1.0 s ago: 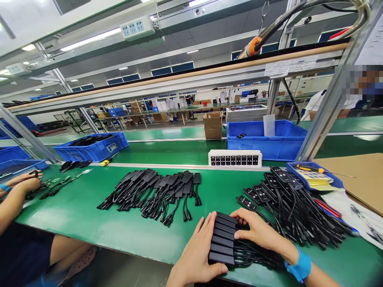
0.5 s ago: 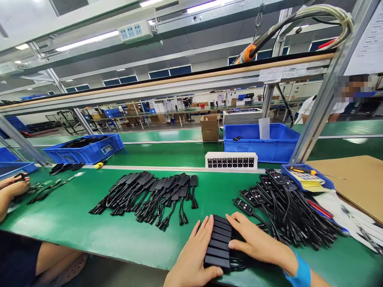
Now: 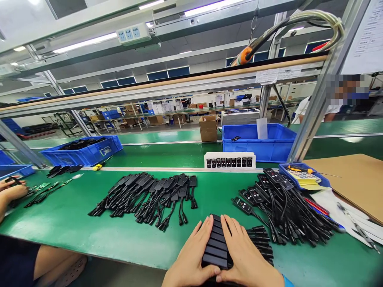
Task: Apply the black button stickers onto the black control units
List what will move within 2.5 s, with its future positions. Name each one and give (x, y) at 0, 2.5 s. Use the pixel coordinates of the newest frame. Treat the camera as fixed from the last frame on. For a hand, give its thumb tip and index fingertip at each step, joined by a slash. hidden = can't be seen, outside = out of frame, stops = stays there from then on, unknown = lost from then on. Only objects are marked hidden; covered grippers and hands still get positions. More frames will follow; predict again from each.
bunch of black control units with cables: (217, 243) (239, 218)
left hand: (221, 276)/(213, 221) (247, 253)/(245, 200)
right hand: (220, 279)/(220, 220) (252, 244)/(243, 228)

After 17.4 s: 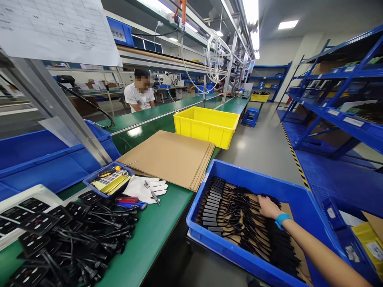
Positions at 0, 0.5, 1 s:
right hand: (256, 207)/(255, 202) (212, 182)/(212, 180) (183, 178)/(181, 172)

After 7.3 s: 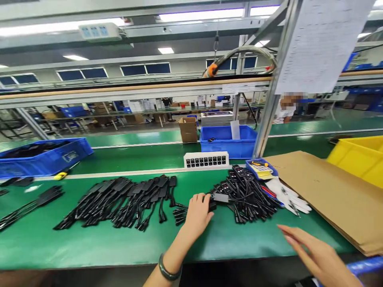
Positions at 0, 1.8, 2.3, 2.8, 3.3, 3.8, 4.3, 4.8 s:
bunch of black control units with cables: (197, 207) outside outside hidden hidden hidden hidden hidden
right hand: (267, 229)/(260, 220) outside outside (299, 205)/(293, 202) (226, 201)/(223, 198) (221, 210)/(215, 211) (221, 192)/(219, 196) (238, 182)/(236, 177)

